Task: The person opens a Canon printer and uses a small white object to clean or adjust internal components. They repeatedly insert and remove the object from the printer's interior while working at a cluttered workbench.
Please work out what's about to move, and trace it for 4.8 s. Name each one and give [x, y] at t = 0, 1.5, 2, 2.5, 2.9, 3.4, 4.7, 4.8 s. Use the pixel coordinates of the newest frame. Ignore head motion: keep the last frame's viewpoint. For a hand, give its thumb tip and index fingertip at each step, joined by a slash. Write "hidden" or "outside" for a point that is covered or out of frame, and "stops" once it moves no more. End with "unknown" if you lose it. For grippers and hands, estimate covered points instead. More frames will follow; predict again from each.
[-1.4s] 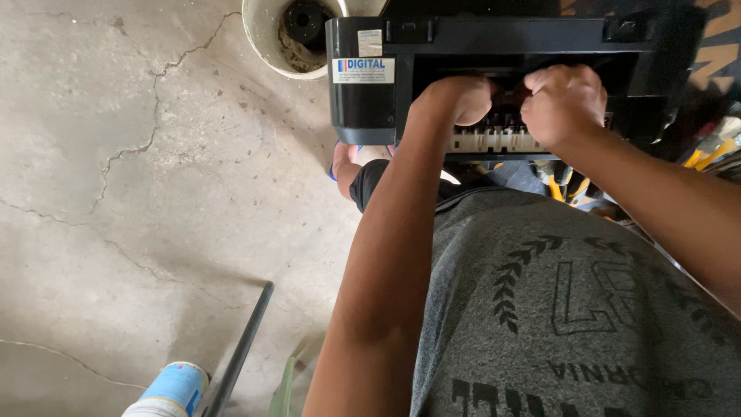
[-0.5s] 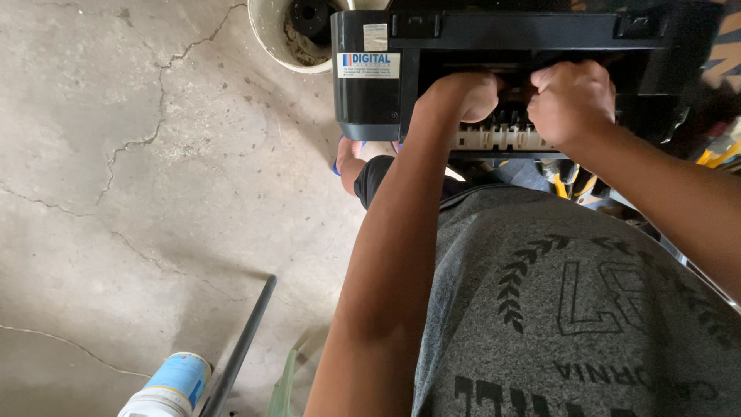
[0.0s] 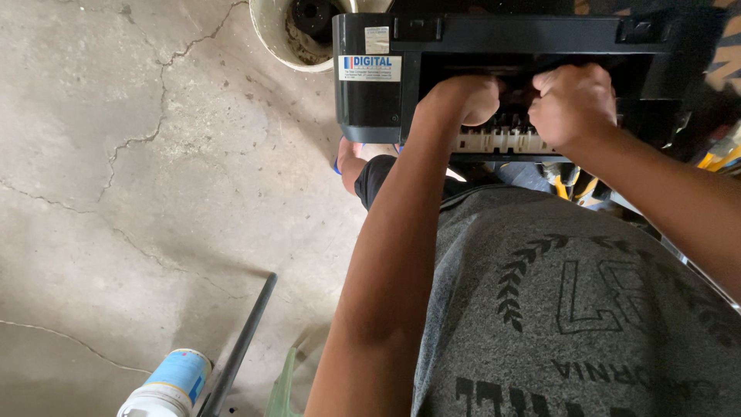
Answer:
black Canon printer: [519, 86] [518, 83] [514, 80] [512, 82] [509, 83] [509, 83] [506, 103] [506, 102]
left hand: [482, 101]/[491, 102] [480, 98]/[490, 98] [483, 97]/[492, 93] [477, 97]/[488, 98] [476, 99]/[491, 96] [483, 90]/[490, 83] [491, 133]/[481, 134] [488, 130]/[481, 134]
right hand: [540, 103]/[536, 87] [546, 104]/[541, 98] [540, 98]/[535, 74] [539, 101]/[532, 79] [534, 101]/[529, 84] [541, 102]/[537, 101] [535, 119]/[537, 112] [540, 118]/[544, 118]

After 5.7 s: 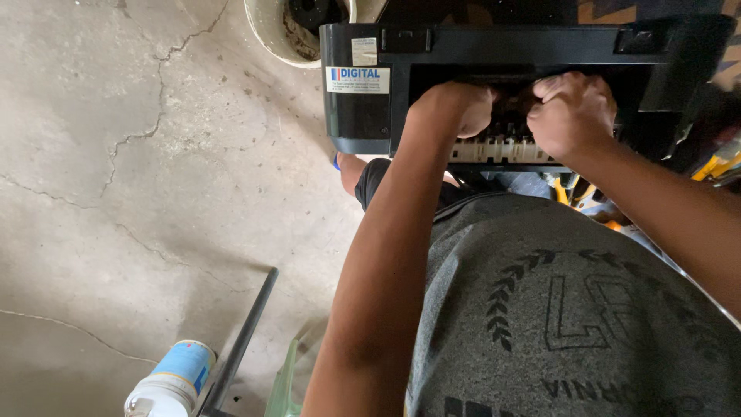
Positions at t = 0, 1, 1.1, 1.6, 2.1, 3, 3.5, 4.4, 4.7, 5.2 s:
black Canon printer: [509, 95] [492, 92] [489, 95] [483, 102] [482, 103] [477, 101] [476, 101] [480, 112] stops
left hand: [465, 112]/[498, 90] [482, 89]/[471, 95] [475, 86]/[465, 90] [481, 99]/[468, 88] [476, 98]/[462, 90] [470, 105]/[454, 99] [469, 114]/[446, 92] [483, 112]/[465, 103] [482, 111]/[466, 114] [472, 123]/[446, 116]
right hand: [549, 109]/[544, 105] [495, 111]/[537, 86] [493, 104]/[526, 91] [495, 116]/[516, 91] [497, 122]/[517, 100] [503, 110]/[515, 95] [507, 109]/[513, 100] [556, 169]/[557, 113] [566, 167]/[535, 105] [561, 174]/[533, 152]

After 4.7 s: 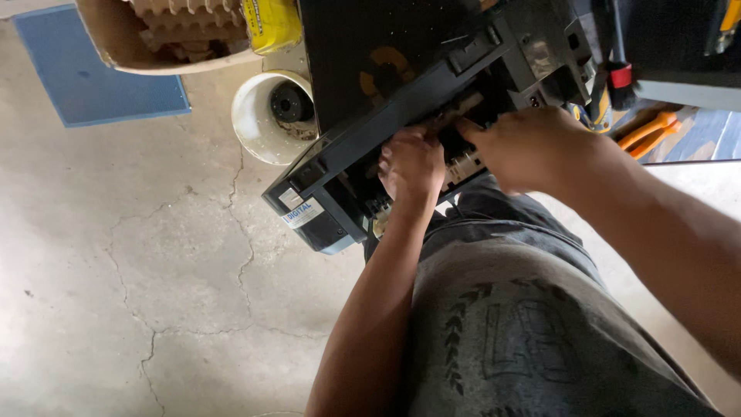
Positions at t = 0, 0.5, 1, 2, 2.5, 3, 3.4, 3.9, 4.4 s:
black Canon printer: [431, 132] [431, 134] [428, 139] [410, 140] [424, 132] [429, 136] stops
black and yellow screwdriver: hidden hidden hidden [580, 84] [578, 94] [697, 220] [535, 173] [513, 168] [511, 171]
left hand: [431, 133]/[423, 138] [435, 139]/[412, 143] [438, 141]/[409, 143] [419, 131]/[421, 121] [429, 122]/[427, 115] [431, 127]/[429, 126] stops
right hand: [516, 162]/[462, 116] [517, 168]/[491, 149] [520, 165]/[515, 163] [561, 147]/[567, 145] [577, 112]/[588, 99] [684, 250]/[722, 228] [541, 197]/[572, 178] [505, 186]/[530, 166] [501, 188]/[527, 168]

